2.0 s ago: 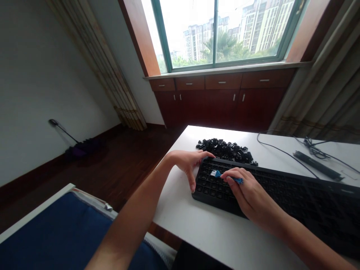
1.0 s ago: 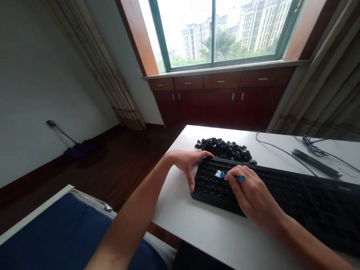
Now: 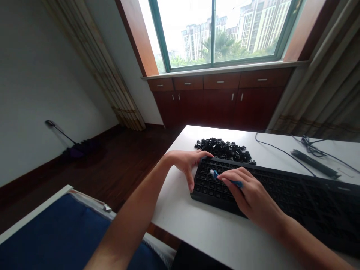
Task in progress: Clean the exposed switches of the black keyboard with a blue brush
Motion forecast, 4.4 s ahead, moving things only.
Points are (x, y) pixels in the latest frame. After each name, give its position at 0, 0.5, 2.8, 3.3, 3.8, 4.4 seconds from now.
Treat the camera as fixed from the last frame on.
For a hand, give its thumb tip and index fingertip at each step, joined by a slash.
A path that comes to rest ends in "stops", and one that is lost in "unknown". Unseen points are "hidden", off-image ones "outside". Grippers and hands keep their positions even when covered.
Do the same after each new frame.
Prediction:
small blue brush with white bristles: (224, 178) (221, 178) (210, 159) (216, 160) (217, 159) (223, 155)
right hand: (229, 183)/(221, 179) (224, 185)/(215, 178) (211, 156)/(214, 164) (218, 159)/(214, 160) (221, 152)/(217, 155) (227, 147)/(220, 145)

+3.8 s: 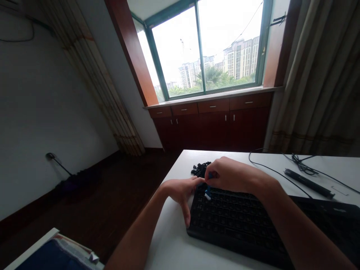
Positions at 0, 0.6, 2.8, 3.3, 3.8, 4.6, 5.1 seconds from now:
small blue brush with white bristles: (209, 187) (215, 182) (213, 188) (215, 196) (211, 189) (211, 183) (213, 183)
right hand: (212, 181)/(209, 184) (217, 175)/(211, 172) (216, 173)/(215, 174) (215, 178)/(214, 182) (213, 176)/(211, 181) (215, 171)/(215, 176) (216, 172)/(217, 179)

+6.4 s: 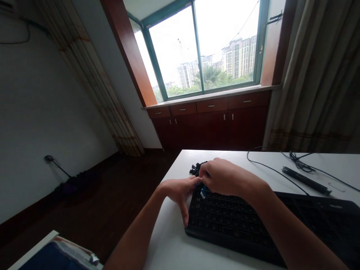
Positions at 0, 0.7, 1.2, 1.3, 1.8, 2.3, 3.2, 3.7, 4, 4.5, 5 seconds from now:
small blue brush with white bristles: (204, 188) (213, 188) (204, 186) (203, 186) (225, 197) (201, 189) (219, 198) (220, 196) (221, 200) (219, 193) (220, 196)
right hand: (206, 179)/(205, 183) (214, 182)/(212, 182) (213, 187)/(212, 190) (209, 183)/(207, 188) (220, 187)/(216, 186) (210, 186)/(210, 194) (222, 194)/(217, 197) (224, 191)/(223, 197) (219, 191)/(220, 200) (225, 187)/(223, 195) (225, 188)/(222, 196)

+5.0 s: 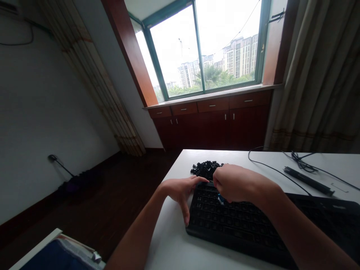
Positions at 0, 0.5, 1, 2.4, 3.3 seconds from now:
small blue brush with white bristles: (220, 196) (223, 194) (223, 196) (213, 191) (210, 193)
right hand: (226, 188)/(223, 196) (230, 192)/(226, 197) (229, 191)/(227, 198) (219, 185)/(216, 191) (213, 185)/(210, 191)

